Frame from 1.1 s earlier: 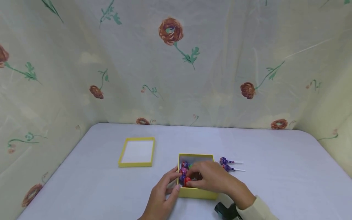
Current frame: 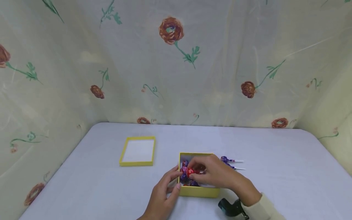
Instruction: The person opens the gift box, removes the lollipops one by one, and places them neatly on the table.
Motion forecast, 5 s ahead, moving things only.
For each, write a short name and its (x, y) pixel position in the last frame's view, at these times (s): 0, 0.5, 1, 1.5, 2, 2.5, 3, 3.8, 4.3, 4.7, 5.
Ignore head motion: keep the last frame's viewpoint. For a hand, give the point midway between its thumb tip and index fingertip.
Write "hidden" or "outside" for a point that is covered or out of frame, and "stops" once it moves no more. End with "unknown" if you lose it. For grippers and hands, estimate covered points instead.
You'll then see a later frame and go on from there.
red lollipop: (191, 172) (196, 168) (202, 166) (210, 163) (221, 165) (228, 168) (229, 171) (228, 175) stops
right hand: (192, 169) (196, 166) (202, 163) (209, 161) (219, 163) (225, 166) (227, 168) stops

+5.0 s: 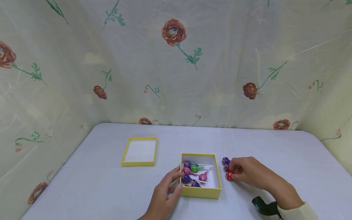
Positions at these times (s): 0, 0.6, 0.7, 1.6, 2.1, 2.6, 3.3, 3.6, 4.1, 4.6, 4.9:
right hand: (230, 171) (230, 171) (230, 171) (229, 171) (229, 171) (230, 170) (221, 164) (213, 162) (200, 162) (191, 168) (190, 170)

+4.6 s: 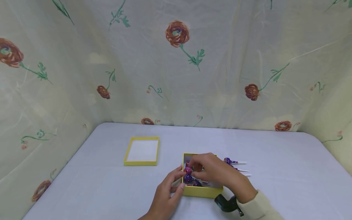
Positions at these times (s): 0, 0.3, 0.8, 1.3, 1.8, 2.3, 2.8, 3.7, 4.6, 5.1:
purple lollipop: (189, 179) (189, 179) (188, 179) (188, 179) (188, 179) (188, 179) (188, 178) (191, 172) (194, 168) (203, 168)
right hand: (194, 168) (192, 170) (191, 173) (190, 174) (189, 174) (189, 175) (189, 174) (192, 169) (194, 166) (201, 166)

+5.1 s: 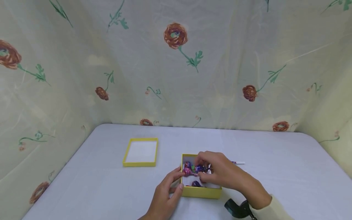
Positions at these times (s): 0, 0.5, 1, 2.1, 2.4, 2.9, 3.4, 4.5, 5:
purple lollipop: (201, 169) (214, 168) (225, 171) (232, 181) (232, 183) stops
right hand: (200, 166) (212, 165) (222, 167) (228, 177) (228, 180) (230, 183) (230, 180) stops

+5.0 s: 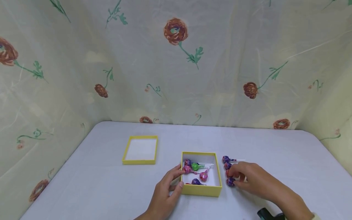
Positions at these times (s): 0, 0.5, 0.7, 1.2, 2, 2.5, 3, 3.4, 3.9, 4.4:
right hand: (231, 176) (226, 173) (222, 168) (206, 166) (197, 170) (197, 173) (197, 176) stops

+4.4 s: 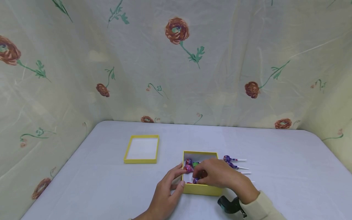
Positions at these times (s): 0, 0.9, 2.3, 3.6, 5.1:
purple lollipop: (196, 181) (195, 179) (201, 168) (226, 182) (236, 185)
right hand: (197, 176) (196, 175) (200, 165) (225, 178) (232, 183)

